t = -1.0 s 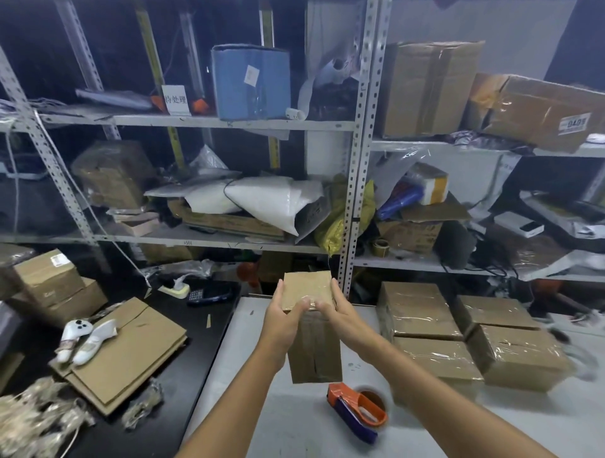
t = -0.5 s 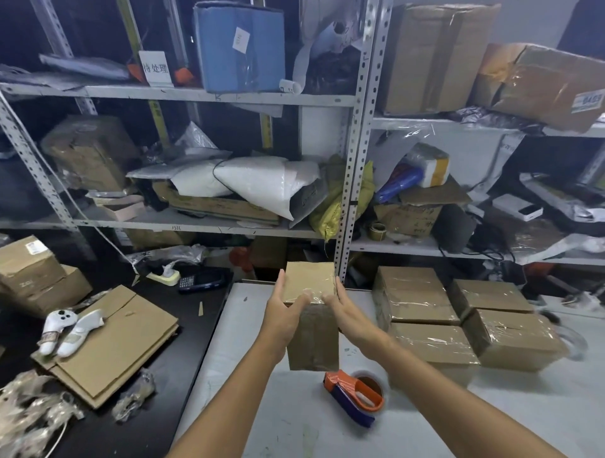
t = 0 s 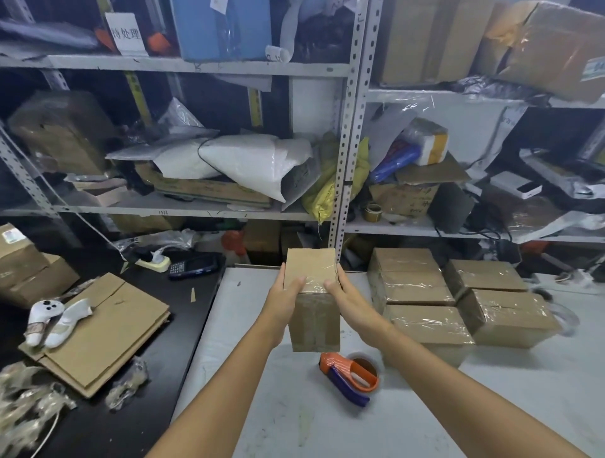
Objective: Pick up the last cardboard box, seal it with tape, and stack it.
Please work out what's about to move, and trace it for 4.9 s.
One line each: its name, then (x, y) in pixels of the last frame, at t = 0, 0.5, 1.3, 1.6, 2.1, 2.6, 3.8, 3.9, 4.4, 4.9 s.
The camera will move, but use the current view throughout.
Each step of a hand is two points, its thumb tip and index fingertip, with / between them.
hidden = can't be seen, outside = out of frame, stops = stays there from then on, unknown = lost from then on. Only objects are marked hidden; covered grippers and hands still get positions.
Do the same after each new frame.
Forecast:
small taped cardboard box: (313, 299) (308, 297) (311, 292) (309, 294) (304, 300) (313, 288) (578, 375) (589, 376) (570, 354) (535, 344)
left hand: (305, 272)/(294, 263) (308, 272)/(289, 262) (312, 273)/(289, 256) (302, 274)/(281, 257) (307, 270)/(292, 246) (281, 262)/(268, 248) (544, 349)/(511, 328) (551, 349)/(520, 325) (539, 341)/(518, 323) (511, 338)/(490, 325)
right hand: (323, 276)/(330, 259) (315, 277)/(321, 256) (320, 278)/(329, 254) (312, 285)/(329, 256) (326, 266)/(334, 253) (345, 263)/(345, 251) outside outside outside/(599, 334) (562, 337)/(554, 324)

